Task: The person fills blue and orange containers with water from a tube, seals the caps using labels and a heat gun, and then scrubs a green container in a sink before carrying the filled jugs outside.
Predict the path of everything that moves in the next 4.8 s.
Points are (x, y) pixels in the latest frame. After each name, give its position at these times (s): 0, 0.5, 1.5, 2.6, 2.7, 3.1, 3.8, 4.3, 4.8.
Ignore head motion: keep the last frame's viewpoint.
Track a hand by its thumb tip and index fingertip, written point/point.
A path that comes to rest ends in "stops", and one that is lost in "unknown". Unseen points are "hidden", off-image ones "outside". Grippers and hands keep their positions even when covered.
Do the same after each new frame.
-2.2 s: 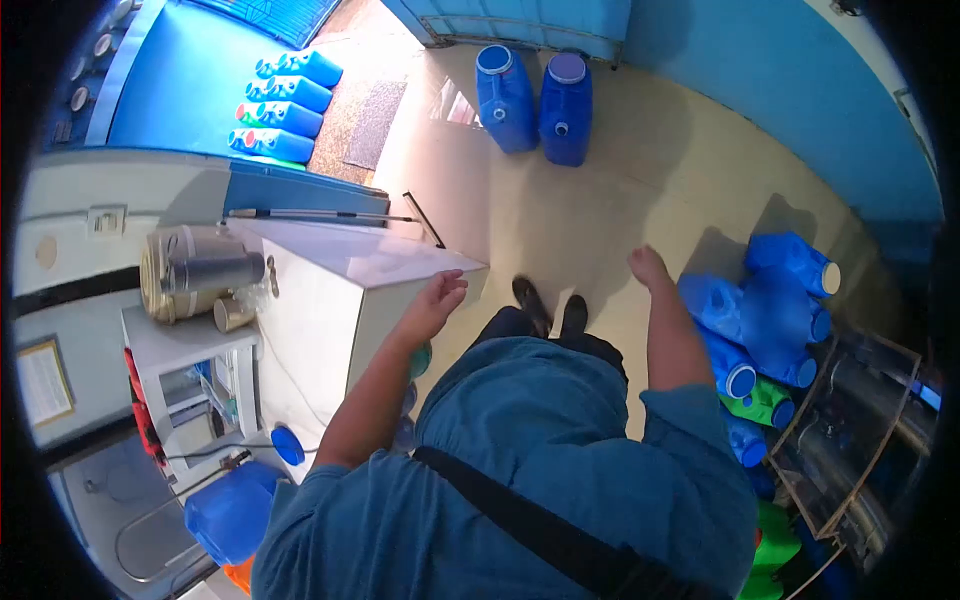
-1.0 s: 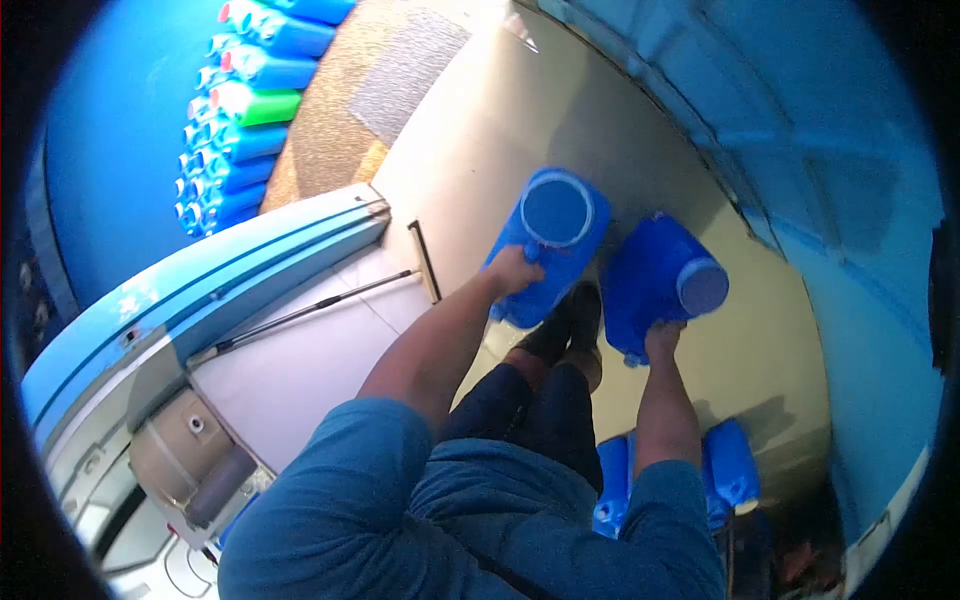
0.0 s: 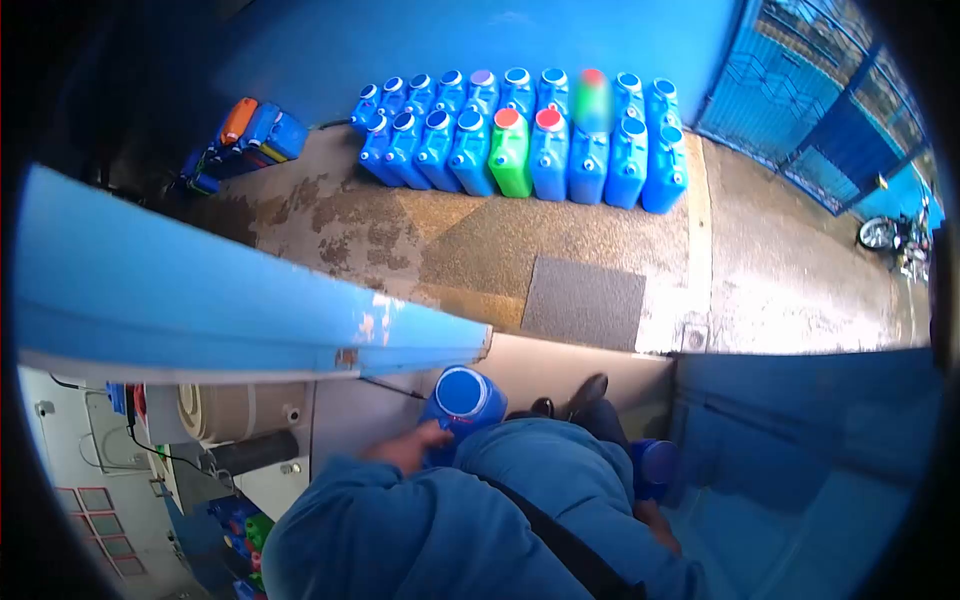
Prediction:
blue jug with white-rimmed blue cap: (462, 408) (478, 332) (365, 272) (252, 227) (250, 219) (273, 186) (324, 113) stops
blue jug with purple cap: (651, 468) (659, 287) (434, 170) (330, 173) (328, 170) (336, 139) (348, 108) stops
left hand: (454, 436)/(450, 439) (485, 359)/(484, 363) (372, 257)/(373, 260) (246, 231)/(249, 235) (242, 224)/(244, 230) (270, 190)/(270, 192) (309, 115)/(310, 112) (248, 185)/(247, 185) (316, 132)/(323, 129)
right hand: (628, 512)/(633, 511) (667, 323)/(670, 326) (451, 178)/(453, 178) (328, 180)/(332, 182) (326, 176)/(330, 178) (330, 140)/(338, 139) (336, 112)/(346, 105) (301, 219)/(304, 222) (310, 240)/(313, 244)

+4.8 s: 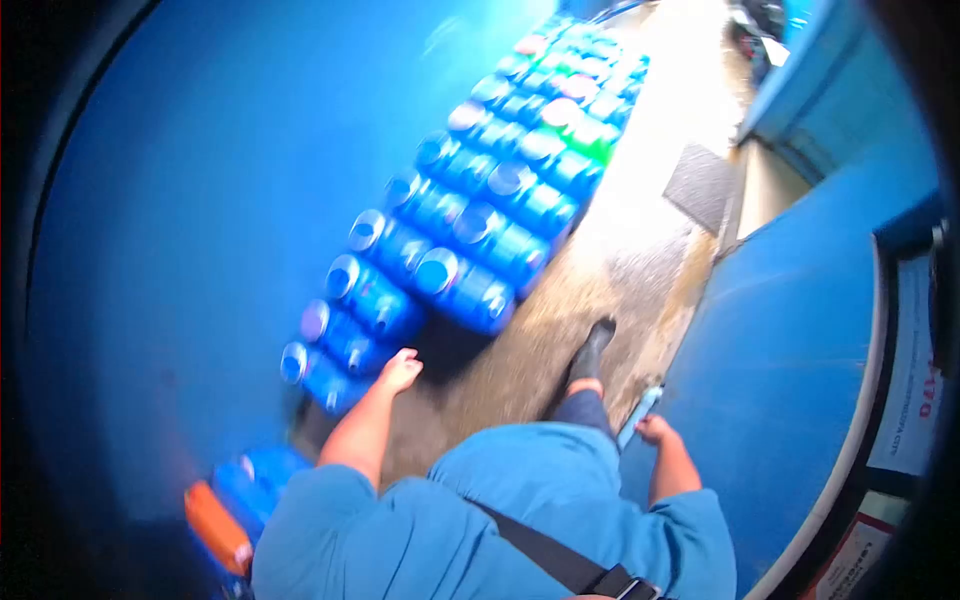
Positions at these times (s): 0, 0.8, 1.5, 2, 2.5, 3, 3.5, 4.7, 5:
left hand: (420, 363)/(414, 352) (539, 173)/(527, 178) (823, 104)/(825, 107) (833, 110)/(830, 111) (906, 262)/(904, 263) (917, 363)/(914, 366) (895, 452)/(892, 454) unknown
right hand: (633, 426)/(637, 424) (748, 209)/(748, 215) (826, 221)/(822, 228) (837, 268)/(833, 276) (906, 316)/(901, 324) (915, 417)/(910, 424) unknown

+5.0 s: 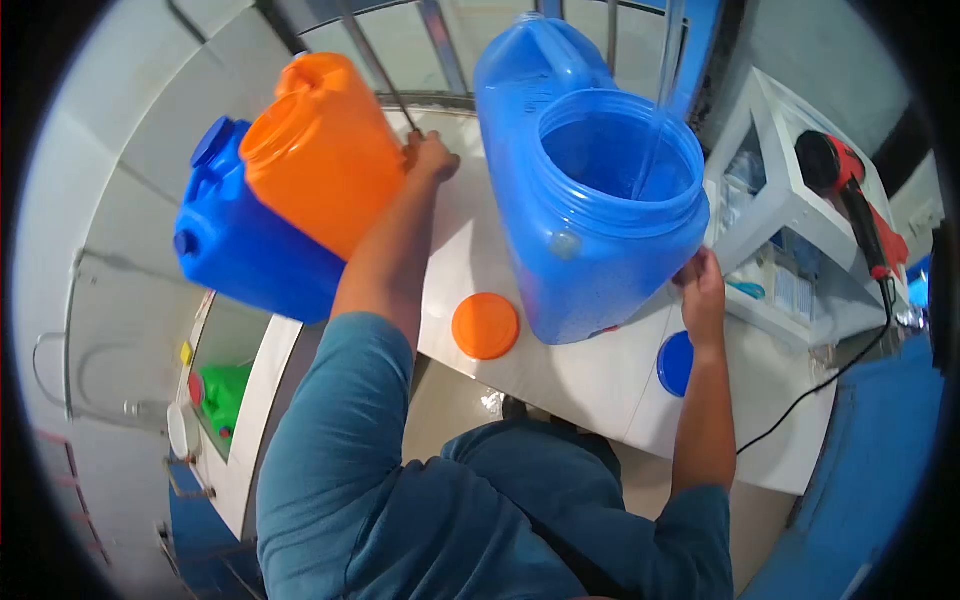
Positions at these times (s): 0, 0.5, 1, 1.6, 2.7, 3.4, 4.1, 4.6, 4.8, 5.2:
red and black heat gun: (840, 177) (840, 177) (840, 177) (840, 177) (840, 177) (840, 177) (840, 177) (836, 156) (886, 190) (821, 538)
white and blue printed cap seal: hidden hidden hidden hidden (537, 381) (603, 381) (615, 350) (180, 267) (180, 241) (192, 228)
left hand: (448, 156)/(433, 137) (448, 118)/(446, 124) (290, 303)/(288, 275) (196, 311)/(178, 286) (528, 386)/(540, 364) (597, 384)/(599, 341) (608, 354)/(616, 340) (180, 271)/(177, 272) (175, 245)/(176, 247) (191, 230)/(179, 225)
right hand: (685, 253)/(684, 236) (784, 306)/(787, 298) (814, 251)/(812, 247) (821, 212)/(831, 205) (525, 411)/(556, 383) (616, 398)/(625, 385) (660, 397)/(668, 362) (842, 172)/(848, 167) (901, 187)/(889, 188) unknown

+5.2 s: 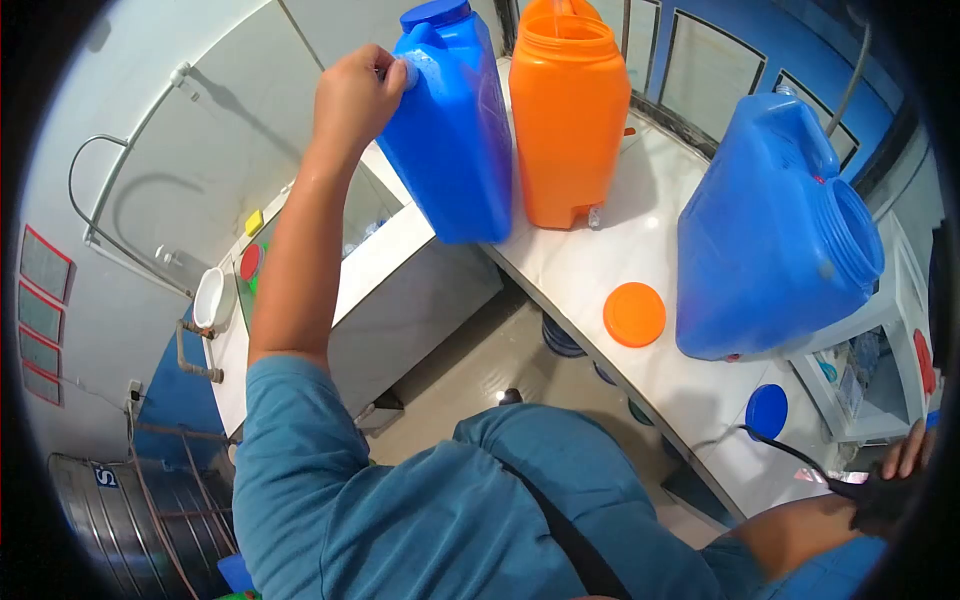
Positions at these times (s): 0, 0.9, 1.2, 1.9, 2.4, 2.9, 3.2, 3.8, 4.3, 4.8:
dark blue jug with logo and blue cap: (449, 130) (449, 130) (449, 130) (449, 130) (449, 130) (405, 118) (414, 127) stops
red and black heat gun: hidden (602, 197) (587, 173) (762, 196) hidden (918, 305) (917, 389) stops
left hand: (410, 72)/(386, 62) (395, 95)/(422, 30) (394, 98)/(417, 41) (389, 97)/(406, 57) (424, 26)/outside (342, 63)/(350, 46) (377, 41)/(383, 32) (421, 231)/(430, 251) (467, 210)/(472, 232) (657, 365)/(652, 357)

